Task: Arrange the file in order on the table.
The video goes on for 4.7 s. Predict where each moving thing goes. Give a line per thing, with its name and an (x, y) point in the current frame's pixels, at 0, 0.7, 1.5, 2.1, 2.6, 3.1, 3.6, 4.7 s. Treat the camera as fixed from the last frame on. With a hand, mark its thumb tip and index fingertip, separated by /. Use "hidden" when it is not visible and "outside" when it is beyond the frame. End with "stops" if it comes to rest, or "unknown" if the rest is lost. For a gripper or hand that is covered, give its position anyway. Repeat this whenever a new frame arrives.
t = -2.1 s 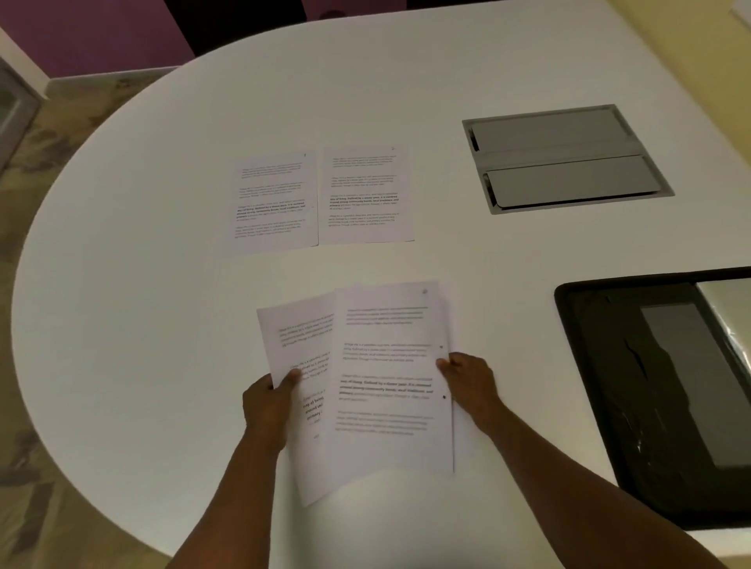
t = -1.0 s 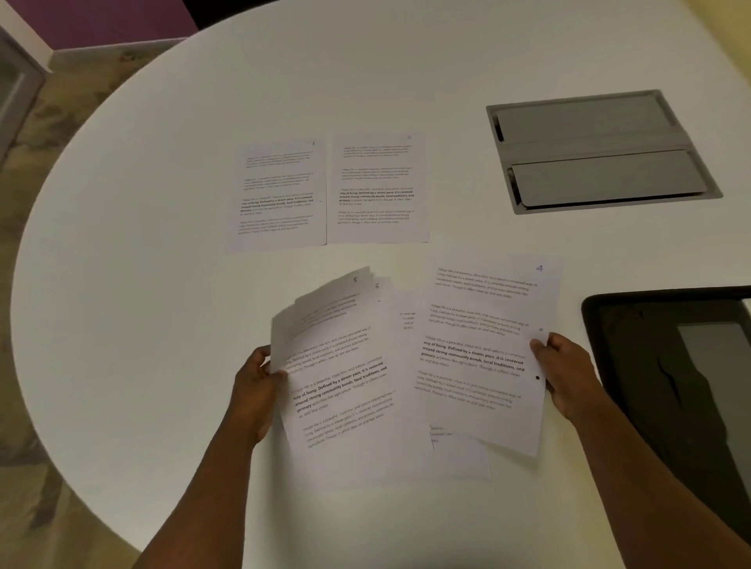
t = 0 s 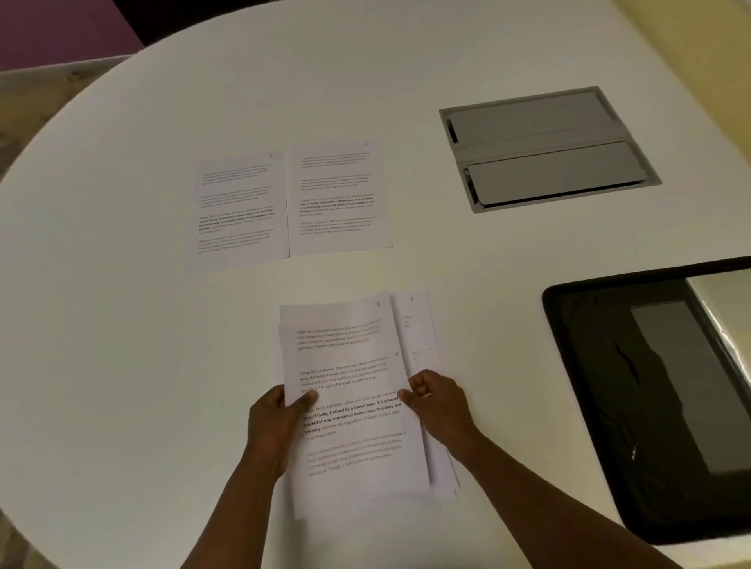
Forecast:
printed sheet numbered 4: (350, 401) (532, 182) (534, 160) stops
printed sheet numbered 5: (335, 353) (385, 349) (384, 352) (385, 373) (386, 397) (474, 369) (362, 421) (345, 441)
left hand: (317, 395)/(309, 388) (341, 318)/(341, 321) (344, 315)/(340, 317) (344, 337)/(336, 333) (337, 377)/(336, 365) (297, 394)/(298, 375) (312, 397)/(309, 383) (310, 403)/(285, 387)
right hand: (399, 391)/(411, 393) (584, 168)/(584, 175) (581, 154)/(604, 152) (433, 343)/(446, 337) (438, 383)/(444, 395) (524, 362)/(519, 361) (434, 390)/(434, 404) (387, 426)/(391, 414)

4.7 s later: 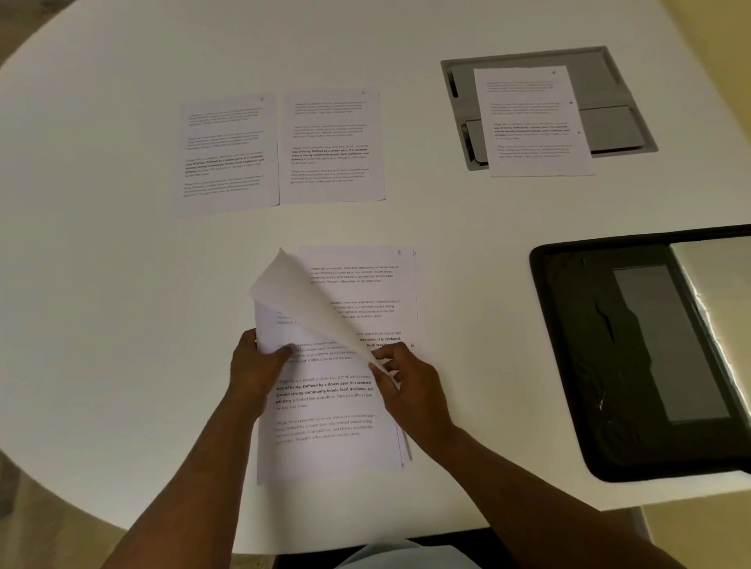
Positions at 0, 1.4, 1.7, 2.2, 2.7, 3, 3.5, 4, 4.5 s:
printed sheet numbered 5: (329, 381) (302, 393) (324, 390) (316, 394) (312, 397) (316, 392) (280, 370) (266, 346) (225, 340)
printed sheet numbered 7: hidden (291, 271) (310, 268) (303, 272) (298, 272) (314, 266) (241, 250) (218, 237) (135, 238)
printed sheet numbered 8: hidden (368, 293) (401, 292) (397, 304) (397, 309) (411, 315) (388, 283) (365, 272) (353, 300)
printed sheet numbered 10: hidden (428, 326) (451, 306) (464, 308) (464, 308) (480, 330) (447, 314) (418, 288) (418, 288)
left hand: (295, 346)/(272, 331) (259, 358)/(252, 345) (278, 360)/(279, 344) (276, 372)/(282, 355) (272, 363)/(272, 345) (278, 358)/(278, 340) (236, 342)/(231, 322) (224, 336)/(218, 324) (190, 345)/(186, 326)
right hand: (370, 367)/(375, 357) (456, 341)/(456, 352) (427, 325)/(447, 311) (403, 328)/(405, 336) (410, 319)/(421, 327) (470, 349)/(528, 345) (439, 327)/(472, 305) (382, 301)/(423, 282) (378, 308)/(417, 283)

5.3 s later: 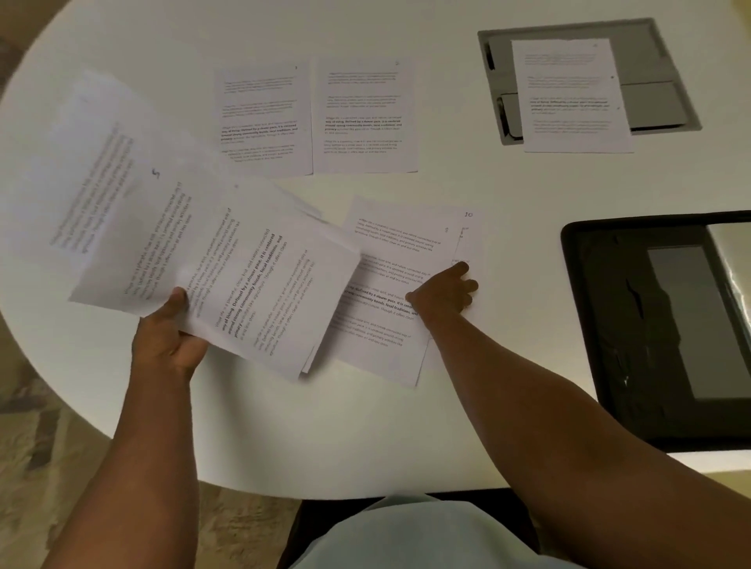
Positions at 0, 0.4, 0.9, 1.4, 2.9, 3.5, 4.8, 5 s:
printed sheet numbered 5: (217, 264) (298, 321) (342, 351) (332, 369) (350, 293) (348, 309) (495, 238) (541, 198)
printed sheet numbered 3: hidden hidden (413, 269) (422, 295) (473, 104) (473, 92) stops
printed sheet numbered 6: hidden hidden hidden hidden hidden hidden (411, 304) (434, 295)
printed sheet numbered 7: (82, 176) (231, 188) (316, 220) (303, 242) (324, 182) (322, 184) (381, 195) (400, 186)
printed sheet numbered 8: (390, 287) (394, 258) hidden hidden hidden hidden hidden hidden
left hand: (193, 292)/(190, 279) (252, 309)/(252, 289) (296, 328)/(296, 307) (288, 342)/(283, 323) (313, 272)/(322, 247) (318, 267)/(310, 256) (385, 260)/(377, 253) (389, 252)/(382, 245)
right hand: (413, 297)/(461, 270) (421, 301)/(431, 300) (392, 289)/(402, 297) (439, 291)/(447, 305) (511, 84)/(525, 96) (463, 218)/(464, 225) (538, 226)/(543, 239) (592, 185)/(594, 190)

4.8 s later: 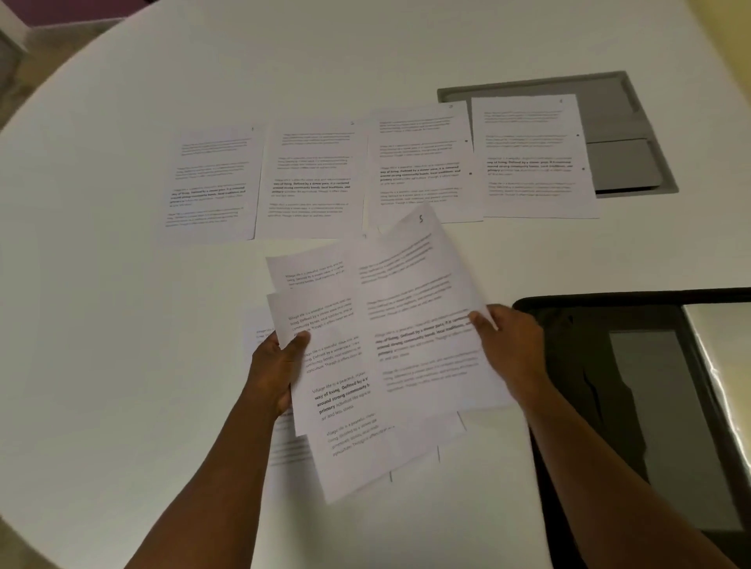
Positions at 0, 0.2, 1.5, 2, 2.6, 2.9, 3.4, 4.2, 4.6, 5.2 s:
printed sheet numbered 5: (428, 319) (478, 276) hidden (623, 155) (631, 151) stops
printed sheet numbered 6: (338, 387) (366, 376) (429, 281) (426, 289) (431, 312) (397, 376) (318, 450) (283, 458) (249, 435) (108, 374)
printed sheet numbered 7: (311, 267) (331, 258) (417, 181) (412, 184) (407, 185) (374, 233) (312, 306) (339, 360) (336, 371) (301, 366)
printed sheet numbered 9: hidden hidden hidden hidden hidden hidden hidden hidden (249, 302) (241, 375)
left hand: (310, 338)/(306, 328) (314, 331)/(310, 321) (384, 248)/(385, 237) (382, 252)/(391, 240) (378, 266)/(384, 252) (337, 323)/(341, 310) (269, 384)/(278, 374) (240, 401)/(253, 389) (197, 374)/(210, 368) (68, 320)/(41, 310)
right hand: (472, 310)/(477, 326) (532, 265)/(536, 271) unknown

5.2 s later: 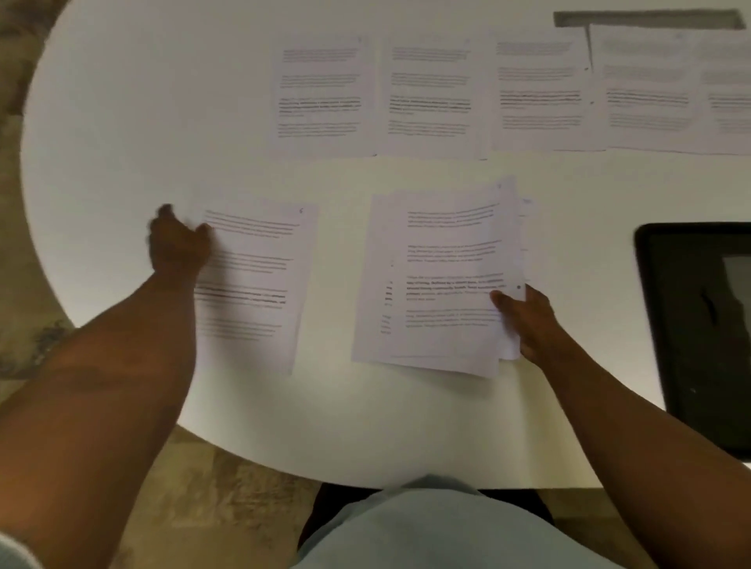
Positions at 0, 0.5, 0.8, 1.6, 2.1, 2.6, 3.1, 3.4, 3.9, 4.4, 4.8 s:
printed sheet numbered 6: (246, 282) (234, 274) (209, 254) (201, 242) stops
printed sheet numbered 7: (454, 276) (438, 256) (402, 240) (333, 179) (345, 191) (396, 225) (359, 199) (319, 223) (357, 227) stops
printed sheet numbered 8: hidden hidden hidden (410, 295) (410, 295) (410, 295) (410, 295) (410, 295) (410, 295) (455, 278) (477, 281)
printed sheet numbered 9: (378, 287) (377, 278) (356, 285) (288, 240) (300, 276) (338, 289) (224, 269) (124, 204) (213, 223) (333, 245) (356, 264)
left hand: (205, 225)/(172, 213) (262, 268)/(228, 251) (240, 242)/(202, 231) (234, 237)/(200, 224) (295, 233)/(299, 229) (326, 264)/(333, 256) (166, 265)/(174, 252) (70, 227)/(72, 203) (156, 229)/(159, 208) (276, 240)/(281, 221) (302, 252)/(307, 236)
right hand: (491, 295)/(494, 283) (483, 285)/(487, 274) (466, 273)/(470, 259) (395, 225)/(398, 217) (414, 241)/(414, 232) (459, 254)/(447, 264) (415, 215)/(414, 217) (370, 225)/(374, 235) (388, 234)/(410, 236) (457, 308)/(515, 293) (459, 309)/(513, 292)

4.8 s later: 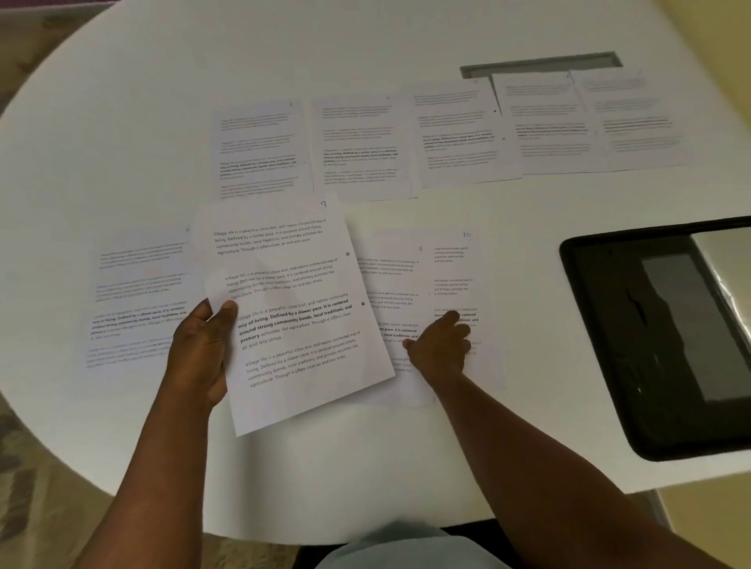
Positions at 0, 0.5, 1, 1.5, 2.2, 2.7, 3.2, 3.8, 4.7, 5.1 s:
printed sheet numbered 8: (397, 314) (411, 321) (460, 329) (452, 328) (481, 245) (546, 175) (526, 146) (445, 222) (391, 244) (396, 244)
printed sheet numbered 9: (293, 311) (315, 321) (374, 343) (395, 372) (358, 331) (363, 268) (400, 270) (482, 276) (521, 238) (524, 239)
left hand: (235, 307)/(241, 290) (258, 311)/(263, 297) (320, 327)/(326, 314) (350, 364)/(349, 363) (311, 338)/(314, 320) (328, 267)/(326, 259) (362, 255)/(350, 240) (383, 260)/(383, 248) (340, 252)/(311, 234) (347, 258)/(310, 227)
right hand: (405, 340)/(454, 317) (414, 351)/(466, 327) (443, 363)/(491, 341) (457, 357)/(469, 357) (515, 247)/(514, 249) (587, 208)/(586, 210) (551, 195)/(547, 199) (481, 238)/(474, 255) (562, 230)/(564, 241) (562, 232)/(583, 224)

